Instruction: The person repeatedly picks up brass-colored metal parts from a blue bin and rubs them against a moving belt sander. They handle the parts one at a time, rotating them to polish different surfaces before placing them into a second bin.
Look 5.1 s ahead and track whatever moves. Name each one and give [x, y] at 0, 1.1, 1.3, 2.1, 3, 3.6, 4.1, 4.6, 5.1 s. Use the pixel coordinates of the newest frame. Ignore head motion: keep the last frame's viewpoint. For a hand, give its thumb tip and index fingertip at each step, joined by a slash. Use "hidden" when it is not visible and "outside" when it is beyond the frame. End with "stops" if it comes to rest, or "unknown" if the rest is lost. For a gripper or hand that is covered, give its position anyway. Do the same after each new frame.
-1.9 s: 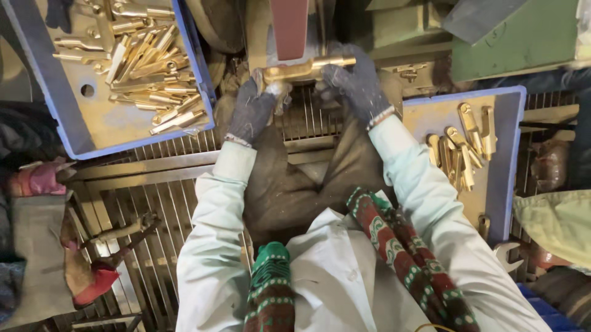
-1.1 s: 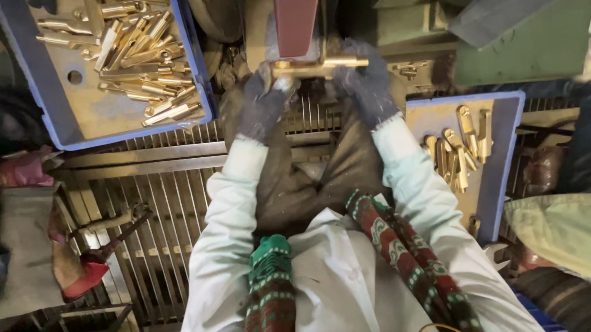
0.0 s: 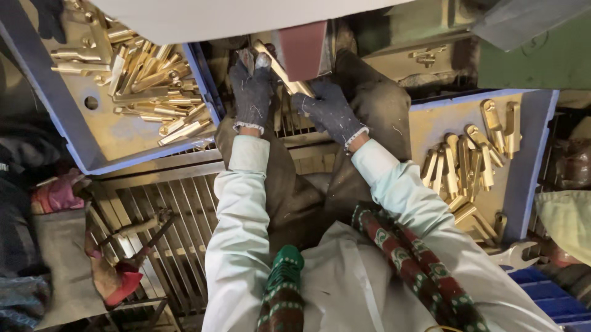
brass part with eyelet: [284, 73] [305, 92] [303, 90] [305, 82] [339, 90] [332, 84] [327, 86] [319, 84] [321, 112]
left hand: [265, 55]/[261, 58] [274, 111]/[269, 94] [272, 101]/[270, 92] [277, 96]/[277, 85] [310, 103]/[314, 85] [305, 91]/[306, 88] [300, 91]/[302, 87] [294, 96]/[296, 94] [287, 123]/[283, 104]
right hand: [295, 98]/[297, 101] [328, 96]/[341, 81] [327, 81]/[335, 68] [328, 77]/[339, 57] [362, 99]/[372, 79] [353, 83]/[368, 62] [346, 79]/[360, 61] [339, 79]/[353, 54] [336, 118]/[349, 91]

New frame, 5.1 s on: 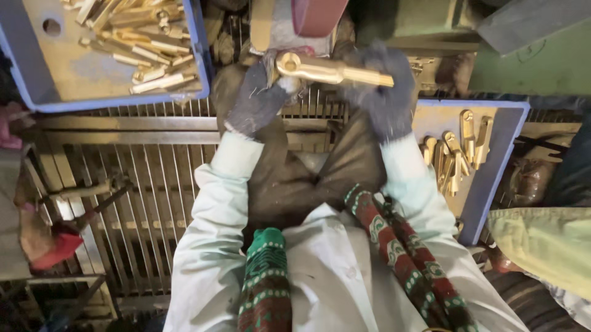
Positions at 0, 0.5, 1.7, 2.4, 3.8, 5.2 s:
brass part with eyelet: [331, 71] [323, 113] [324, 83] [314, 89] [314, 84] [135, 61]
left hand: [294, 78]/[291, 60] [308, 127]/[312, 93] [320, 77]/[319, 57] [305, 73]/[304, 64] [308, 63]/[313, 59] [138, 71]/[152, 55]
right hand: [346, 78]/[363, 52] [326, 146]/[340, 107] [322, 119]/[325, 79] [311, 106]/[308, 99] [304, 126]/[310, 109] [407, 175]/[420, 174]

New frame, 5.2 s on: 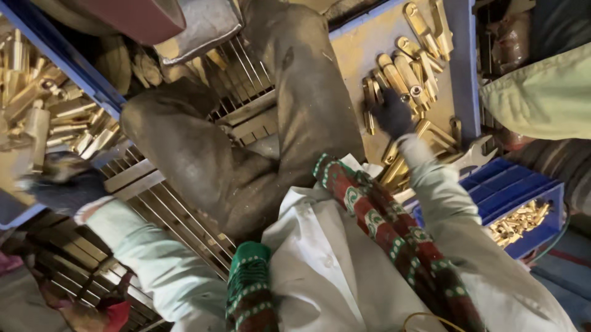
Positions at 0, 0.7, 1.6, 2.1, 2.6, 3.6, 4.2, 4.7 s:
brass part with eyelet: [38, 136] [27, 155] stops
brass part with eyelet: hidden hidden [225, 94] [189, 39] [196, 35] [157, 45] [165, 40] [197, 97]
left hand: [27, 156]/[35, 130] [112, 134]/[114, 100] [199, 123]/[181, 94] [162, 63]/[161, 59] [170, 49]/[172, 50] [123, 41]/[107, 23] [136, 36]/[122, 36] [150, 135]/[136, 92]
right hand: [370, 103]/[383, 95] [354, 109]/[357, 108] [255, 92]/[246, 56] [205, 20]/[210, 2] [209, 11]/outside [188, 85]/[190, 74] [180, 67]/[192, 70] [227, 103]/[221, 59]

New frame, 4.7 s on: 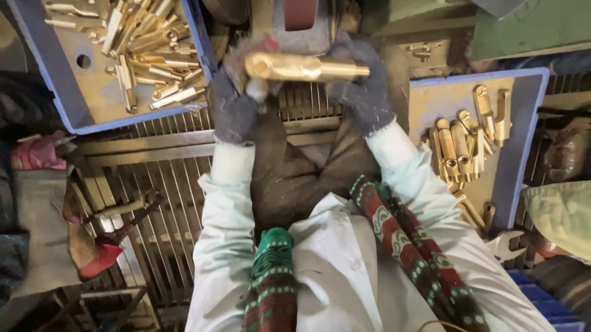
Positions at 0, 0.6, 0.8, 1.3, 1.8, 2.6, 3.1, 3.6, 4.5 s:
brass part with eyelet: [305, 68] [305, 33] [302, 33] [306, 31] [333, 75] [336, 34] [334, 37] [325, 33] [315, 36]
left hand: [263, 77]/[263, 47] [272, 48]/[271, 38] [274, 38]/[276, 43] [279, 41]/[275, 37] [266, 86]/[261, 69] [310, 44]/[311, 37] [306, 43]/[306, 46] [298, 41]/[296, 43] [287, 33]/[286, 36]
right hand: [322, 84]/[334, 51] [327, 25]/[337, 9] [328, 23]/[336, 11] [328, 19]/[338, 10] [359, 87]/[378, 42] [357, 30]/[368, 15] [353, 30]/[368, 14] [343, 25]/[362, 11] [330, 22]/[341, 8]

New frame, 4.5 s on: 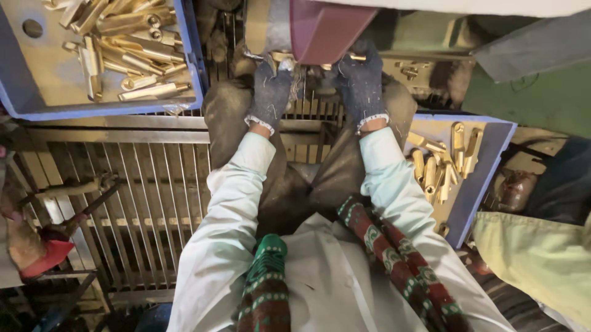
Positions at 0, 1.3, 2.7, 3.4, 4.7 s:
brass part with eyelet: [319, 63] [350, 104] [314, 113] [323, 107] [320, 96]
left hand: [289, 54]/[286, 55] [321, 100]/[332, 78] [307, 81]/[313, 76] [306, 84]/[310, 78] [303, 73]/[309, 76]
right hand: [337, 53]/[349, 38] [362, 113]/[373, 90] [305, 141]/[302, 118] [315, 132]/[307, 121] [308, 123]/[307, 122]

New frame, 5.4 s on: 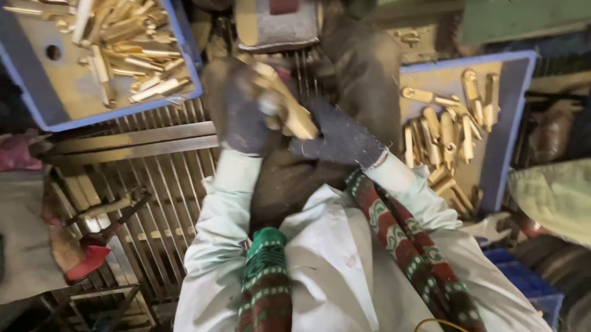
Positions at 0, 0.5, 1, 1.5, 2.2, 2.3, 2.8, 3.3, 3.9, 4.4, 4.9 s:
brass part with eyelet: [288, 103] [86, 81] [60, 99] [60, 99] [60, 99] [60, 99] hidden hidden hidden hidden hidden
brass part with eyelet: [429, 98] [406, 82] [414, 105] [296, 107] [269, 28] [270, 27] [278, 21] [248, 25] [252, 24] [268, 51] [273, 28]
left hand: [246, 81]/[264, 70] [83, 106]/[89, 86] [180, 79]/[169, 59] [268, 119]/[264, 87] [244, 38]/[242, 35] [246, 36]/[245, 35] [249, 44]/[241, 27] [219, 8]/outside [228, 4]/[222, 3] [228, 62]/[215, 40] [238, 50]/[233, 37]
right hand: [303, 145]/[304, 108] [407, 89]/[422, 67] [419, 116]/[418, 104] [323, 127]/[325, 87] [295, 17]/[303, 3] [298, 17]/outside [305, 30]/[311, 6] [265, 62]/[267, 53] [261, 45]/[264, 48] [293, 63]/[298, 25] [299, 26]/outside

